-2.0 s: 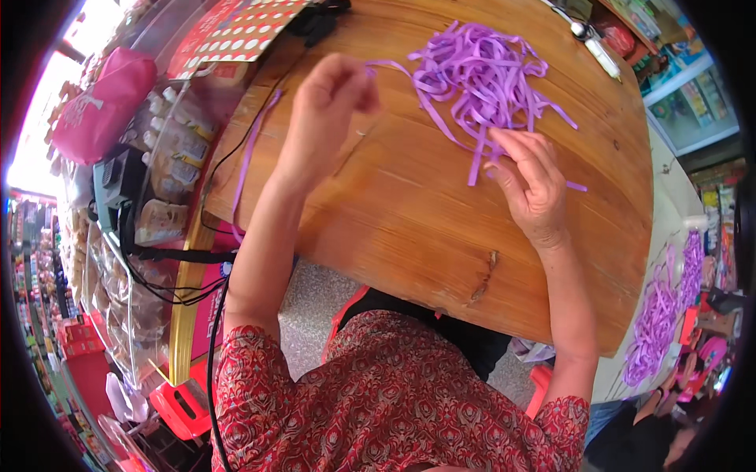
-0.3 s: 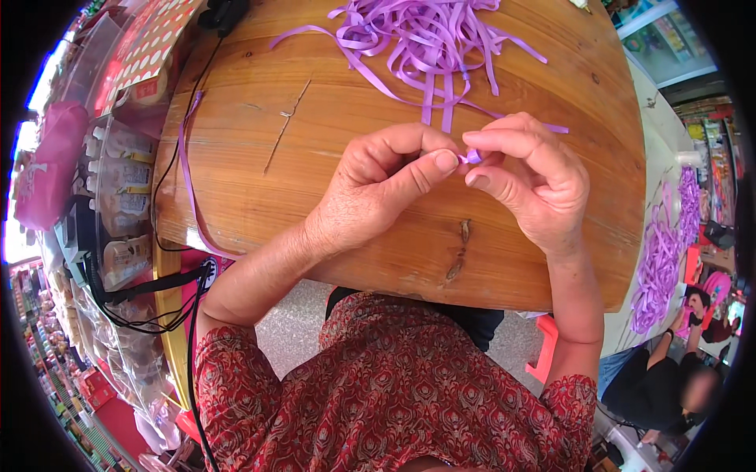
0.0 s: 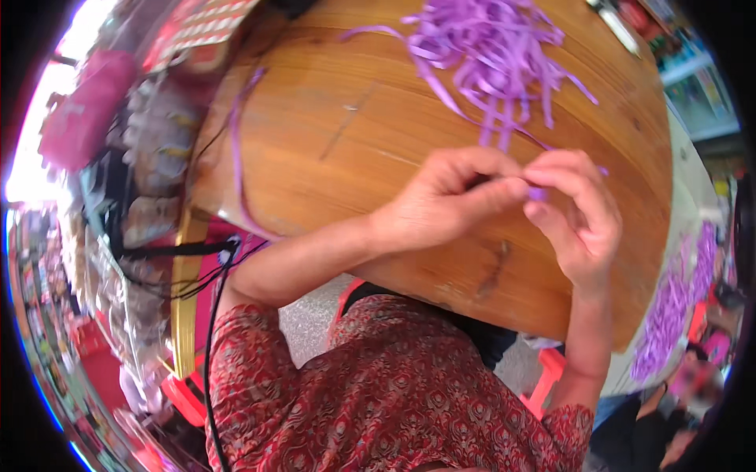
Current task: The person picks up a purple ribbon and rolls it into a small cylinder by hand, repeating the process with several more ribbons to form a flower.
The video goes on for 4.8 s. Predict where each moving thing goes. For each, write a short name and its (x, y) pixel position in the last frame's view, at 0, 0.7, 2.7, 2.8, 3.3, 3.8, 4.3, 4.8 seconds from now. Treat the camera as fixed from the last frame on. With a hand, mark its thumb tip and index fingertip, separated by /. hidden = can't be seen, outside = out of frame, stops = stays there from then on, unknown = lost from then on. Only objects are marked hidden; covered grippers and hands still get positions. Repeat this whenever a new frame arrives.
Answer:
purple ribbon with clasp: (272, 236) (387, 200) (403, 252) (404, 252) (397, 254) (401, 261) (395, 268) (395, 264)
left hand: (515, 187)/(524, 191) (274, 80)/(261, 77) (503, 179)/(512, 180) (502, 180)/(509, 183) (502, 177)/(505, 176) (497, 179)/(506, 167) (493, 180)/(504, 170) (498, 189)/(508, 180)
right hand: (527, 204)/(535, 182) (577, 147)/(574, 137) (515, 191)/(520, 169) (514, 190)/(519, 170) (511, 189)/(518, 168) (520, 188)/(528, 168) (520, 185)/(529, 163) (518, 190)/(523, 176)

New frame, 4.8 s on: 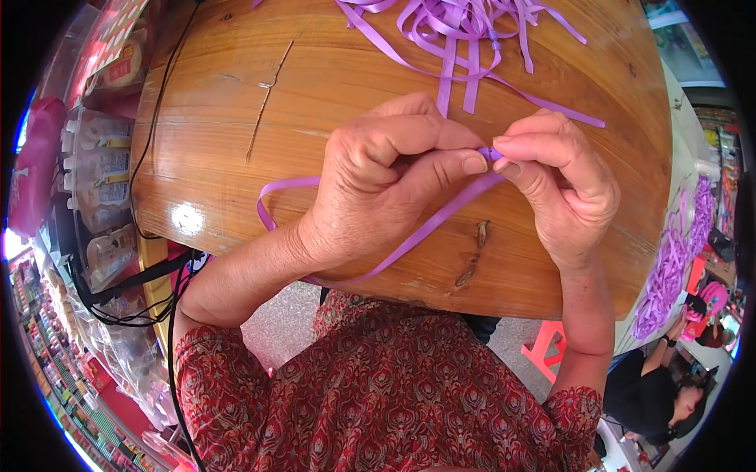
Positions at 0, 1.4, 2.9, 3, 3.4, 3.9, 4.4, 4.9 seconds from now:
purple ribbon with clasp: (340, 282) (264, 224) (335, 276) (335, 277) (329, 278) (334, 279) (378, 301) (332, 272)
left hand: (468, 164)/(482, 150) (471, 195)/(481, 173) (480, 197)/(488, 172) (479, 195)/(487, 173) (481, 197)/(489, 176) (468, 213)/(479, 192) (448, 222)/(475, 191) (476, 178)/(495, 149)
right hand: (496, 163)/(502, 146) (514, 201)/(516, 170) (493, 213)/(501, 147) (491, 208)/(502, 144) (501, 201)/(511, 164) (487, 222)/(511, 199) (491, 189)/(495, 217) (552, 159)/(520, 191)

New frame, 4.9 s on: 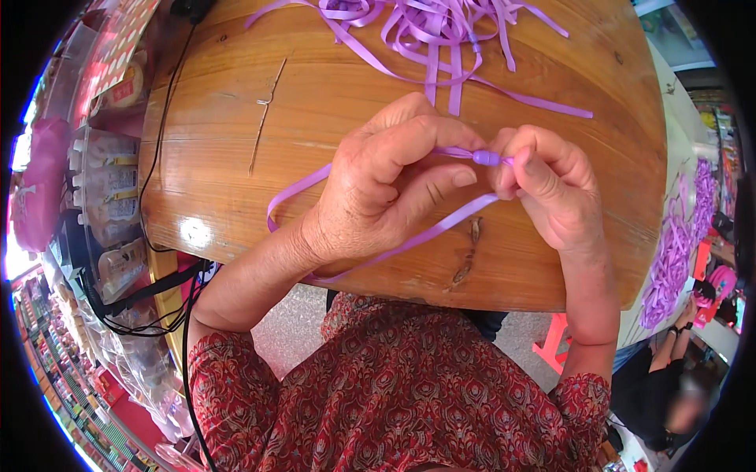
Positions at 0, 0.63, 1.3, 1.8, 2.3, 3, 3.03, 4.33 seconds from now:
purple ribbon with clasp: (337, 276) (346, 249) (565, 167) (662, 247) (673, 287) hidden hidden hidden
purple ribbon with clasp: hidden hidden hidden hidden hidden (479, 63) (477, 60) (555, 113)
left hand: (462, 176)/(477, 148) (423, 117)/(431, 102) (443, 127)/(441, 105) (503, 218)/(516, 213) (544, 264)/(557, 259) (557, 311)/(530, 283) (558, 315)/(530, 284) (551, 95)/(561, 75)
right hand: (530, 152)/(504, 186) (555, 143)/(534, 138) (725, 229)/(721, 224) (734, 292)/(735, 276) (722, 294)/(726, 292) (501, 62)/(505, 51) (492, 57)/(498, 47) (572, 122)/(580, 84)

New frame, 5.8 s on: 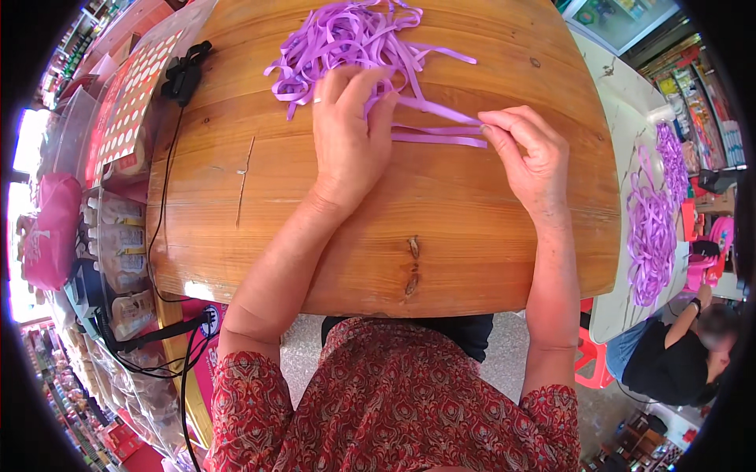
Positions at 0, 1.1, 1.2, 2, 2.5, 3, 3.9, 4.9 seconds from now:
purple ribbon with clasp: (419, 106) (411, 130) (415, 130) (416, 133) (412, 132) (415, 132) (414, 144) (430, 143)
left hand: (396, 97)/(391, 81) (439, 134)/(436, 126) (439, 135)/(437, 129) (438, 139)/(443, 133) (433, 137)/(438, 131) (436, 136)/(439, 127) (450, 141)/(447, 134) (446, 152)/(444, 155)
right hand: (491, 124)/(487, 115) (516, 116)/(514, 104) (517, 117)/(514, 104) (474, 147)/(468, 129) (469, 146)/(462, 131) (465, 164)/(453, 155) (459, 142)/(449, 124) (463, 171)/(450, 147)

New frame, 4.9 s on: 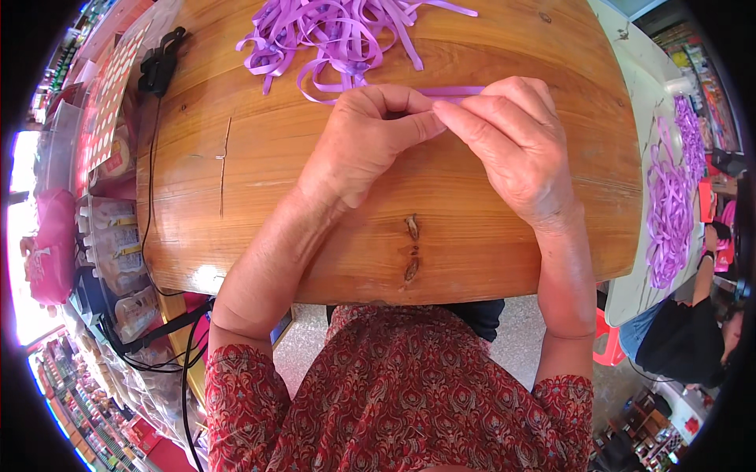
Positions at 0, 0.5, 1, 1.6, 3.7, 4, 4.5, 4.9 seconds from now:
purple ribbon with clasp: (425, 106) (415, 108) (413, 106) (430, 122) (458, 106) (452, 103) (459, 106) (453, 101)
left hand: (445, 117)/(444, 119) (448, 108)/(444, 108) (452, 108)/(447, 102) (440, 107)/(446, 96) (445, 111)/(454, 112) (437, 104)/(444, 107) (443, 111)/(449, 113) (430, 100)/(436, 109)
right hand: (467, 138)/(449, 110) (468, 114)/(472, 95) (470, 108)/(471, 105) (477, 111)/(473, 104) (481, 118)/(479, 100) (482, 119)/(481, 83) (477, 121)/(478, 101) (482, 114)/(482, 89)

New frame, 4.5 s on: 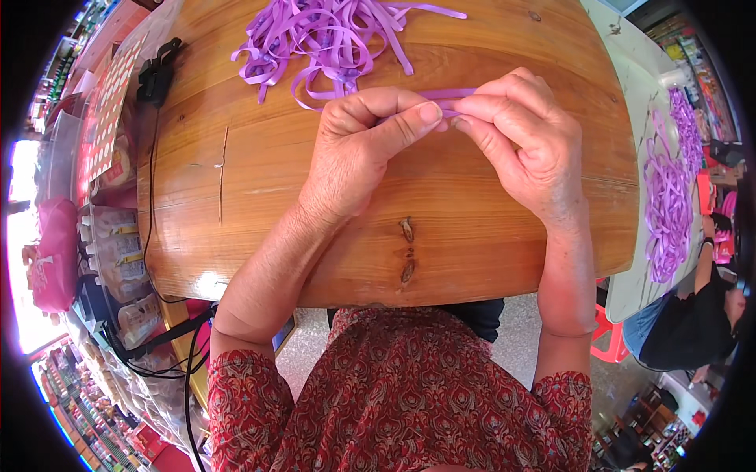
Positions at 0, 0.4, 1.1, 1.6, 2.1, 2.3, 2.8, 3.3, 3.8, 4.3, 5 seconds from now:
purple ribbon with clasp: (446, 109) (441, 104) (412, 128) (491, 79) (443, 113) (436, 100) (416, 78) (328, 167) (295, 180) stops
left hand: (432, 114)/(438, 115) (418, 103)/(425, 112) (352, 107)/(392, 126) (229, 42)/(247, 30) (449, 127)/(445, 76) (437, 114)/(429, 78) (385, 79)/(376, 64) (425, 109)/(426, 59) (417, 102)/(415, 97) stops
right hand: (466, 123)/(465, 102) (471, 115)/(469, 90) (396, 194)/(375, 136) (524, 81)/(514, 67) (457, 115)/(446, 83) (477, 111)/(463, 76) (535, 90)/(530, 80) (458, 127)/(455, 117) (485, 104)/(481, 89) (495, 86)/(492, 58) (466, 123)/(456, 113)

